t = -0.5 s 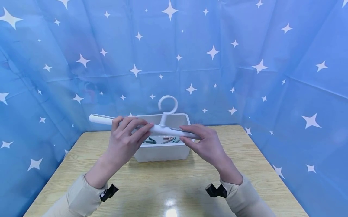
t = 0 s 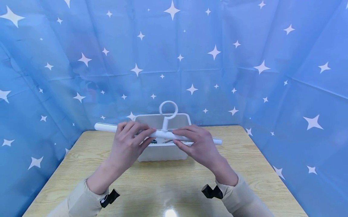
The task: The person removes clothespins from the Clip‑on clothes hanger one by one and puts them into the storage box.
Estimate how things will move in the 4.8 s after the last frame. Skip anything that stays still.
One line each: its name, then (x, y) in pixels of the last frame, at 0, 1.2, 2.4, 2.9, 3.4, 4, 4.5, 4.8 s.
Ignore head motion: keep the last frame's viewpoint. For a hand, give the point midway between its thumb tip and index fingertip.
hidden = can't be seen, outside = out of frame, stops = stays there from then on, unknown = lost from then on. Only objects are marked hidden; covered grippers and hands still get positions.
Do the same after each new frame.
white plastic clip-on hanger: (164, 134) (163, 150) (162, 163) (163, 168) (162, 172) (163, 180) (163, 187) (163, 191)
left hand: (160, 134) (160, 152) (161, 166) (162, 171) (162, 175) (162, 182) (162, 189) (163, 193)
right hand: (177, 138) (177, 152) (175, 165) (176, 170) (174, 174) (175, 181) (175, 189) (175, 192)

